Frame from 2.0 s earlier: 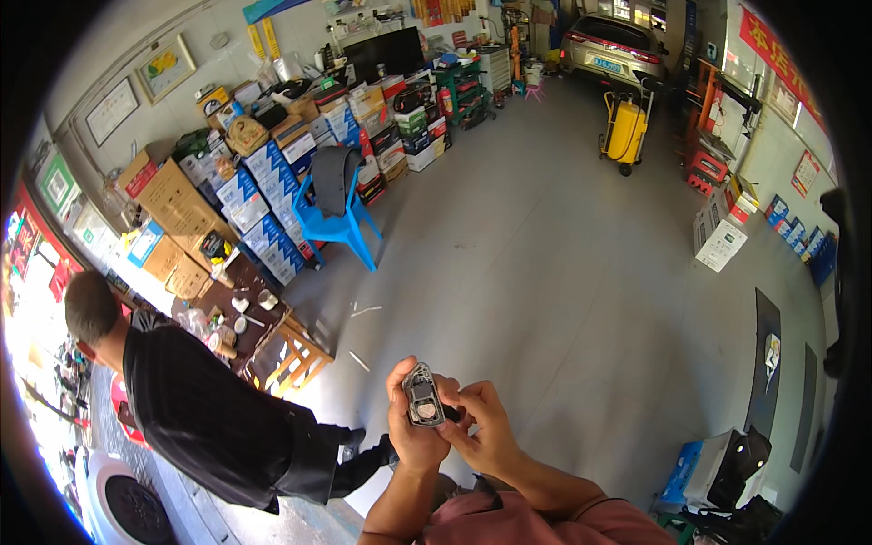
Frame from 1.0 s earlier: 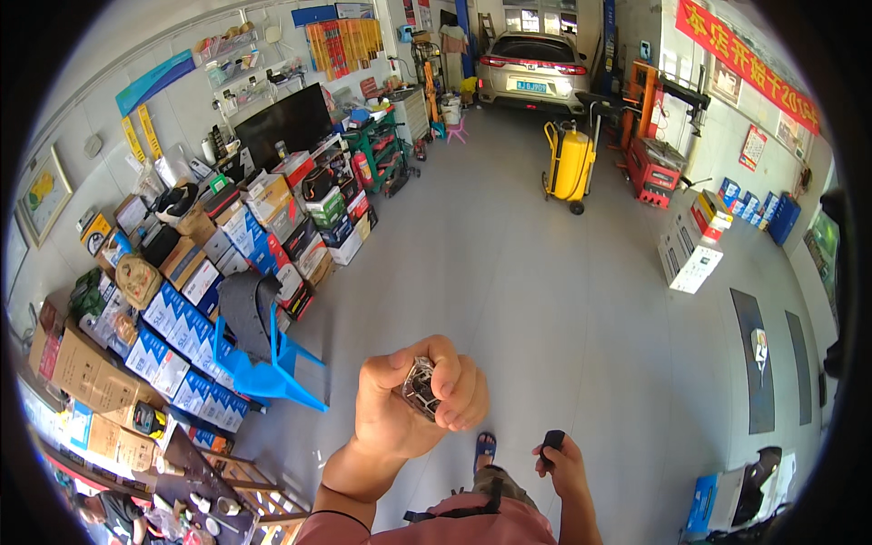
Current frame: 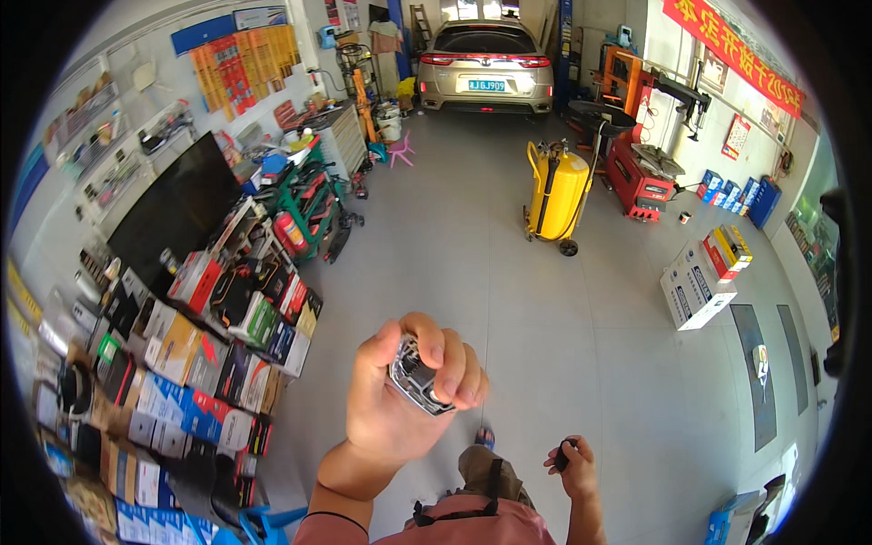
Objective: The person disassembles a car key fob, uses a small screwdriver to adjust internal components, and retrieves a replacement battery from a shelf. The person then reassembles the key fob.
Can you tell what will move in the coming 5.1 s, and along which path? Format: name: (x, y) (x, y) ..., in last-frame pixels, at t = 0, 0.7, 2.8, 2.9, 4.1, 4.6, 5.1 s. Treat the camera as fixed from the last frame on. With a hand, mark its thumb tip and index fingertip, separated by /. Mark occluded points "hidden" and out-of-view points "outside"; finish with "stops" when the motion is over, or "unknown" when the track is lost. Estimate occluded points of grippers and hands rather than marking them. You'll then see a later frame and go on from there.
open car key fob body: (418, 377) (342, 275) (361, 105) (361, 105) (375, 103) stops
black key fob cover: (563, 455) hidden hidden hidden hidden (373, 103) (374, 105)
left hand: (383, 322)/(425, 365) (339, 266)/(346, 266) (354, 109)/(359, 105) (354, 109)/(359, 105) (370, 107)/(373, 103) stops
right hand: (566, 443)/(564, 440) (468, 238)/(465, 247) (355, 123)/(352, 128) (355, 122)/(352, 128) (386, 115)/(383, 120) (365, 117)/(363, 120) (356, 126)/(357, 129)

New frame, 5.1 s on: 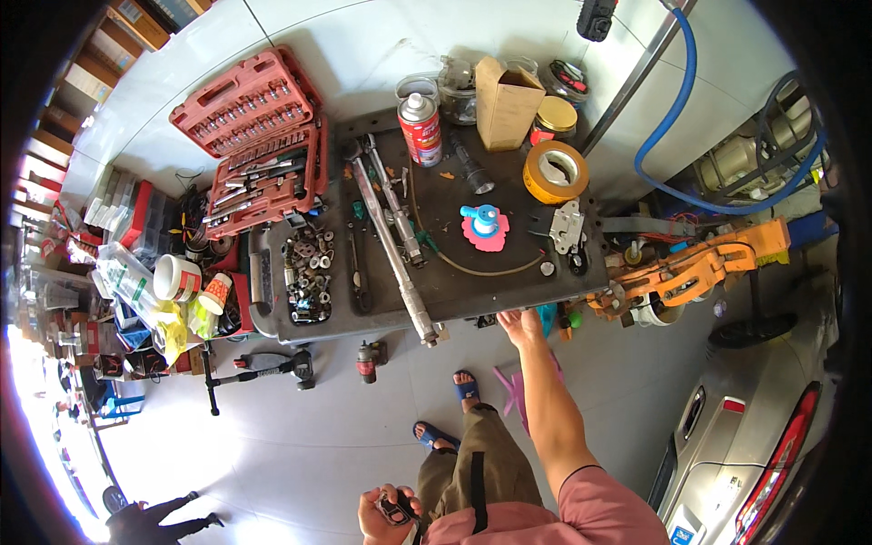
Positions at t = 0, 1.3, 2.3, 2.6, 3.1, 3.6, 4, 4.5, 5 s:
open car key fob body: (392, 511) (389, 530) (415, 519) (428, 511) (443, 489) outside outside outside outside
black key fob cover: (407, 505) (403, 526) (427, 516) (438, 508) (459, 484) outside outside outside outside
green-handled screwdriver: hidden (443, 416) (458, 408) (447, 410) stops
left hand: (372, 490)/(389, 501) (373, 508)/(386, 522) (400, 497)/(412, 512) (415, 489)/(425, 504) (424, 465)/(442, 481) (333, 540)/outside outside outside outside
right hand: (522, 294)/(513, 297) (530, 403)/(536, 400) (458, 412)/(464, 402) (542, 396)/(549, 390) (545, 393)/(550, 391) (538, 388)/(556, 381) (593, 360)/(597, 351) unknown

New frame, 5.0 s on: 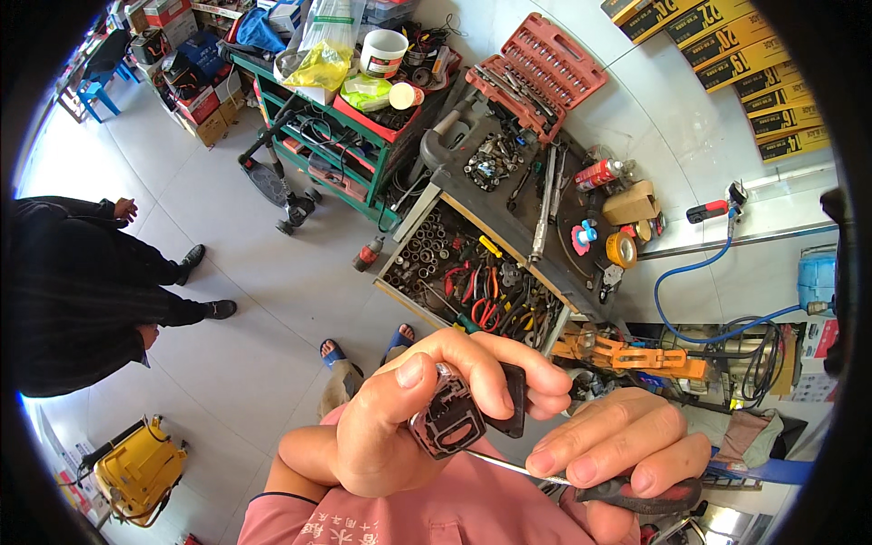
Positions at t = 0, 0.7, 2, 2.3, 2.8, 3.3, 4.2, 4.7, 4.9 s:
open car key fob body: (447, 413) (442, 412) (441, 360) (452, 361) (431, 342) (446, 351) (431, 375) (446, 398) (438, 410)
black key fob cover: (508, 401) (500, 399) (500, 355) (506, 355) (488, 337) (503, 344) (488, 364) (502, 390) (497, 401)
black and red screwdriver: (606, 490) (595, 477) (570, 477) (603, 455) (528, 468) (557, 456) (536, 508) (606, 496) (605, 498)
left hand: (404, 355)/(499, 414) (421, 339)/(498, 409) (410, 287)/(483, 355) (427, 286)/(489, 342) (391, 268)/(457, 326) (405, 277)/(474, 338) (379, 306)/(451, 365) (390, 318)/(462, 388) (386, 334)/(459, 403)
right hand: outside/(667, 475) (586, 535)/(616, 458) (563, 500)/(603, 476) (544, 482)/(591, 453) (547, 492)/(577, 485) (561, 489)/(609, 468) (538, 527)/(562, 505) (598, 536)/(649, 493) (582, 533)/(633, 496)

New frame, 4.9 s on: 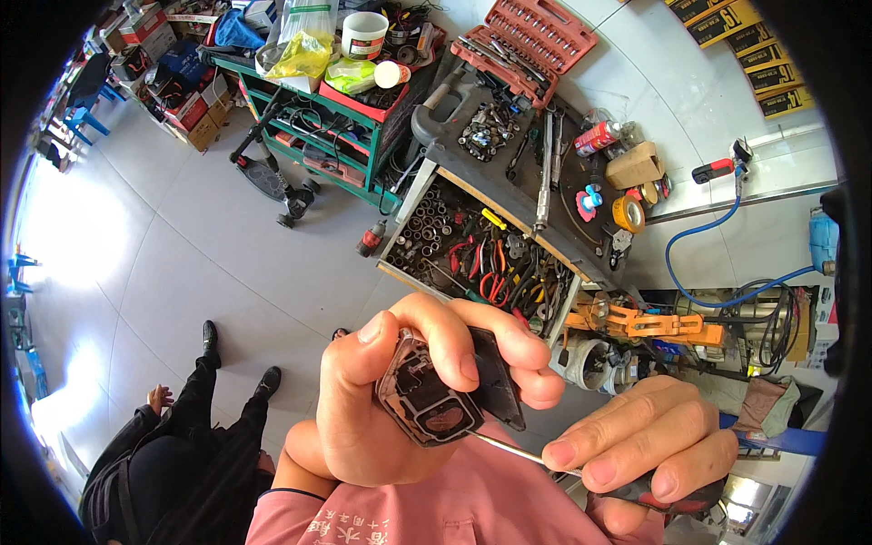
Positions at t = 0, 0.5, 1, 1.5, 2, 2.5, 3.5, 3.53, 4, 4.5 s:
open car key fob body: (426, 392) (417, 341) (437, 381) (453, 384) (440, 382) (429, 376) (422, 375) (423, 375) (431, 367) (439, 367)
black key fob cover: (495, 379) (445, 337) (450, 387) (464, 389) (450, 388) (437, 381) (433, 380) (433, 380) (440, 373) (445, 373)
black and red screwdriver: (627, 486) (674, 357) (532, 344) hidden hidden hidden hidden hidden hidden hidden
left hand: (362, 309)/(450, 384) (390, 292)/(422, 321) (432, 356)/(442, 372) (443, 366)/(456, 378) (430, 366)/(442, 379) (418, 359)/(429, 374) (412, 360)/(423, 375) (412, 359)/(424, 374) (420, 350)/(433, 367) (429, 349)/(440, 365)
right hand: (601, 527)/(658, 484) (678, 378)/(667, 332) (533, 352)/(533, 342) (522, 341)/(530, 334) (536, 310)/(541, 311) (523, 330)/(524, 326) (519, 342)/(513, 336) (519, 343)/(513, 337) (537, 330)/(542, 326) (545, 332)/(552, 324)

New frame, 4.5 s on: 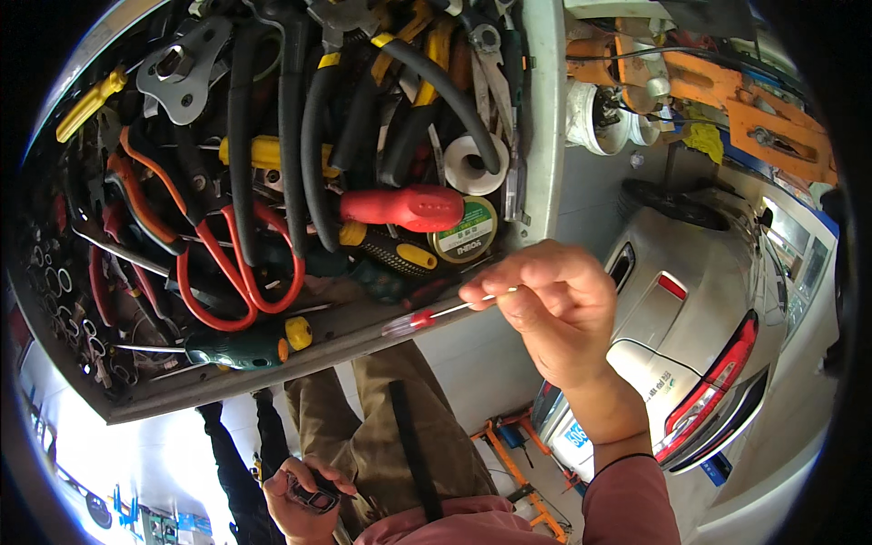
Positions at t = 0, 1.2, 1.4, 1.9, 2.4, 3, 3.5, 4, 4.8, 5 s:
open car key fob body: (309, 493) (307, 497) (309, 495) (314, 490) (320, 486) (337, 483) (333, 487) (316, 496) outside hidden
black key fob cover: (328, 485) (323, 483) (329, 484) (333, 480) (337, 474) (354, 471) (350, 475) (334, 484) outside hidden
small clear and red screwdriver: (425, 317) (274, 328) (274, 328) (274, 328) (274, 328) hidden hidden hidden hidden hidden
tape roll with green label: (463, 229) (463, 229) (463, 229) (463, 229) (463, 229) (425, 299) (406, 357) (342, 320) stops
left hand: (273, 468)/(309, 487) (266, 476)/(302, 490) (273, 470)/(308, 489) (275, 471)/(313, 486) (280, 458)/(315, 477) (294, 454)/(328, 468) (294, 459)/(329, 481) (273, 472)/(310, 492) unknown
right hand: (512, 302)/(530, 274) (276, 406)/(271, 363) (415, 320)/(427, 284) (369, 306)/(403, 243) (428, 300)/(471, 240) (405, 323)/(444, 266) (414, 396)/(433, 344) (441, 293)/(445, 281) unknown

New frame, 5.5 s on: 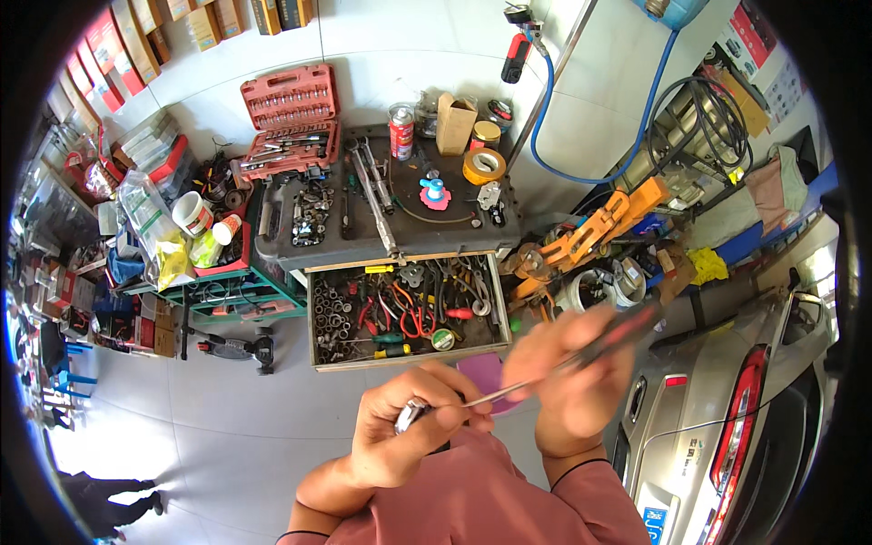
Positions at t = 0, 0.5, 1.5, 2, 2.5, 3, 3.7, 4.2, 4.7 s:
open car key fob body: (416, 416) (367, 430) (364, 487) (359, 492) (363, 474) (333, 469) (341, 454) (368, 439) (406, 424)
black key fob cover: (451, 382) (415, 430) (411, 468) (401, 468) (403, 454) (371, 449) (379, 431) (417, 415) (453, 397)
black and red screwdriver: (599, 343) (600, 410) (558, 524) (538, 528) outside outside (508, 523) (526, 521) (593, 473)
left hand: (444, 408)/(448, 414) (321, 351)/(377, 417) (337, 431)/(399, 495) (331, 446)/(399, 498) (333, 428)/(392, 468) (293, 406)/(354, 469) (284, 407)/(356, 453) (279, 371)/(351, 431) (285, 355)/(378, 429)
right hand: (612, 375)/(593, 324) (578, 449)/(580, 370) (542, 534)/(531, 510) (472, 526)/(490, 510) (439, 526)/(452, 526) (453, 518)/(473, 539) (461, 498)/(486, 514) (499, 503)/(518, 510) (525, 477)/(583, 465)

